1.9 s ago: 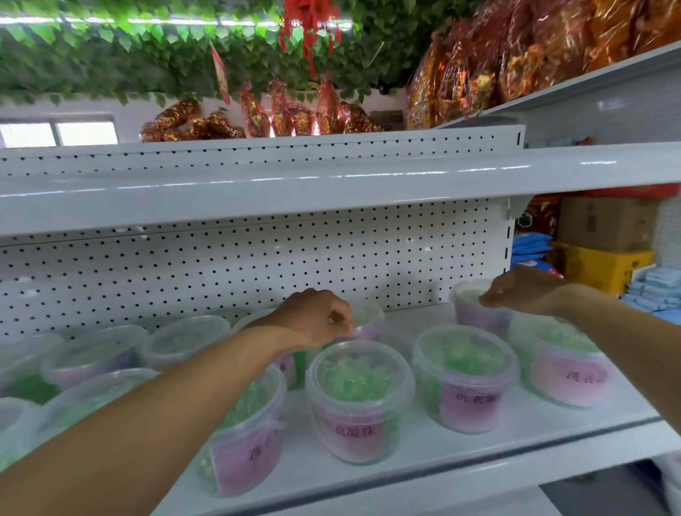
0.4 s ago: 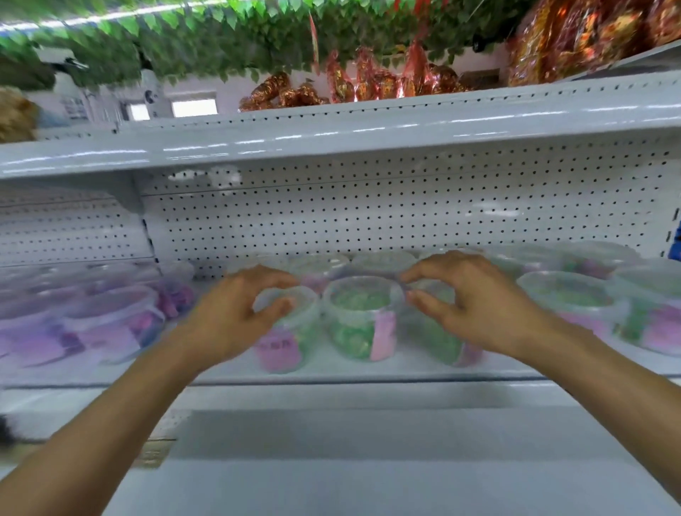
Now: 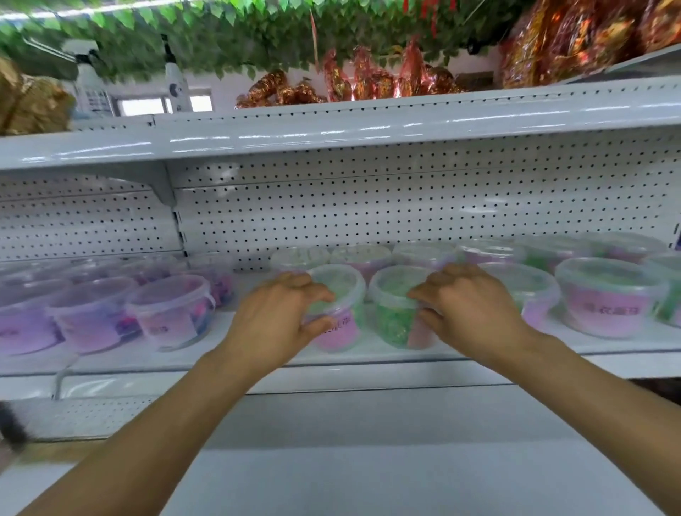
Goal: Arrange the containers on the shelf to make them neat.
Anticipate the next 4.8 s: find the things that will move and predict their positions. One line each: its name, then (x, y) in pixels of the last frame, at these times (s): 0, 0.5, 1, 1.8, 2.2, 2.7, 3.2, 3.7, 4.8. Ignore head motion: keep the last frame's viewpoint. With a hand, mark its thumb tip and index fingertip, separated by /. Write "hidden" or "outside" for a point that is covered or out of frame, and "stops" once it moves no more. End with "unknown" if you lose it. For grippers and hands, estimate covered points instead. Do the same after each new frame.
clear tub of green pods with pink label: (332, 309) (307, 314) (304, 316) (300, 317) (296, 311) (290, 309) stops
clear tub of green pods with pink label: (404, 306) (395, 310) (385, 312) (385, 312) (373, 310) (369, 304) (367, 303) (371, 304) (356, 302)
left hand: (336, 318)/(333, 293) (300, 328)/(308, 296) (294, 328)/(303, 297) (292, 328)/(300, 297) (291, 319)/(298, 290) (281, 318)/(288, 290) (289, 292)/(290, 274) (310, 254)/(301, 243) (286, 304)/(291, 291)
right hand: (435, 322)/(432, 316) (407, 331)/(397, 296) (383, 357)/(398, 309) (369, 307)/(359, 273) (358, 317)/(359, 280) (353, 308)/(354, 276) (347, 303)/(351, 273) (350, 243)/(348, 243) (342, 298)/(338, 281)

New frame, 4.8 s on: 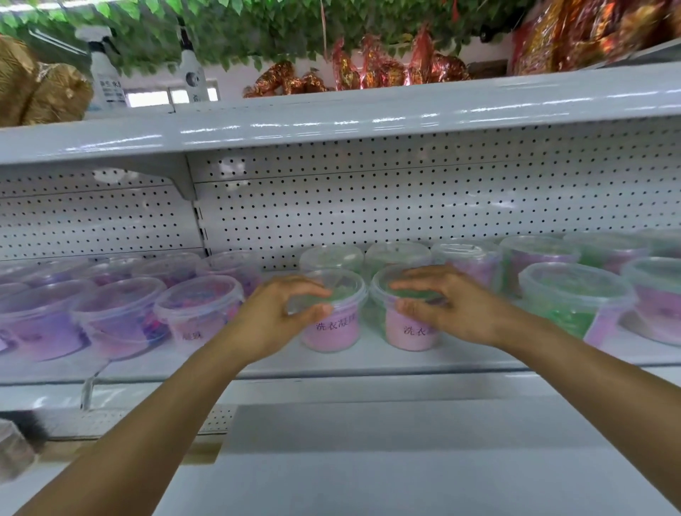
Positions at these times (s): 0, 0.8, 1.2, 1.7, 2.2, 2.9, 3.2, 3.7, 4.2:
clear tub of green pods with pink label: (410, 307) (441, 313) (421, 308) (419, 308) (410, 306) stops
clear tub of green pods with pink label: (575, 303) (592, 309) (547, 307) (502, 303) (512, 302) (501, 303) (497, 301) (485, 300) (485, 300)
clear tub of green pods with pink label: (654, 298) (654, 298) (654, 298) (654, 298) (645, 297) (559, 297) (589, 310) (627, 312) (652, 311)
left hand: (330, 309)/(334, 295) (494, 287)/(478, 271) (460, 308)/(450, 275) (454, 307)/(450, 277) (565, 294)/(538, 280) (549, 299)/(540, 282) (565, 345)/(572, 280) (569, 341)/(604, 294) (621, 275)/(605, 243)
right hand: (398, 304)/(385, 284) (575, 285)/(559, 268) (565, 316)/(543, 282) (518, 308)/(499, 276) outside/(676, 278) (627, 314)/(593, 276) (668, 327)/(627, 288) outside outside/(677, 222)

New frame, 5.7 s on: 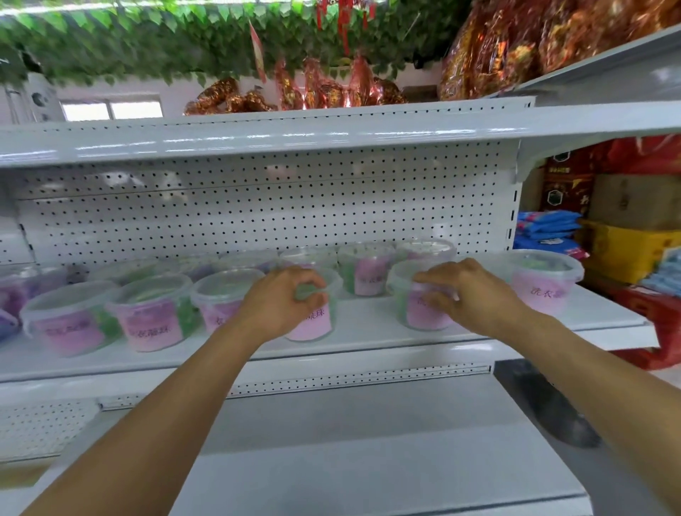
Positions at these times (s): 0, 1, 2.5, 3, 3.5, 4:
clear tub of green pods with pink label: (424, 295) (386, 295) (380, 292) (380, 292) (371, 295) (354, 295)
clear tub of green pods with pink label: (541, 281) (541, 281) (450, 288) (446, 287) (462, 284) (462, 284)
left hand: (327, 295)/(324, 283) (392, 289)/(387, 268) (318, 286)/(320, 274) (319, 284)/(320, 283) (304, 309)/(303, 267) (188, 313)/(194, 288)
right hand: (427, 293)/(413, 280) (426, 287)/(426, 245) (460, 282)/(444, 272) (442, 278)/(440, 257) (376, 292)/(377, 276) (228, 314)/(222, 287)

